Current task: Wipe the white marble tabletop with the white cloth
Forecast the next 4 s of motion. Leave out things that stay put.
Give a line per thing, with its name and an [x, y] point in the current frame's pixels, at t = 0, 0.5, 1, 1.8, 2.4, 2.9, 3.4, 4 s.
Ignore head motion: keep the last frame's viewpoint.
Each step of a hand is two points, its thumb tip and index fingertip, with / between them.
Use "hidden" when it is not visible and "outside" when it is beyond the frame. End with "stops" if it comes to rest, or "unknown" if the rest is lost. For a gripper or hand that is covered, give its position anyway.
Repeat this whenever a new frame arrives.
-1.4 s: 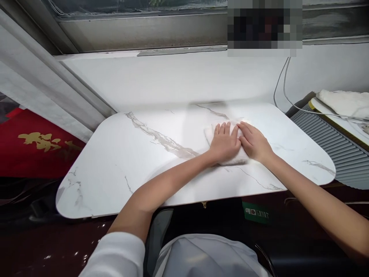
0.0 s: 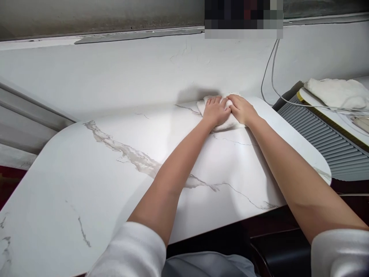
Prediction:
folded white cloth: [224, 113] [222, 113] [249, 163] [273, 154] [253, 115] [244, 108] [260, 130] [301, 188]
left hand: [227, 107]/[227, 99] [227, 106]/[225, 98] [264, 163]/[256, 142] [281, 150]/[281, 135] [258, 109]/[256, 102] [250, 101]/[250, 95] [266, 126]/[264, 115] [320, 190]/[312, 164]
right hand: [230, 105]/[224, 99] [231, 105]/[224, 98] [264, 157]/[254, 140] [284, 146]/[275, 132] [259, 107]/[253, 100] [251, 99]/[246, 93] [269, 124]/[262, 114] [313, 186]/[317, 160]

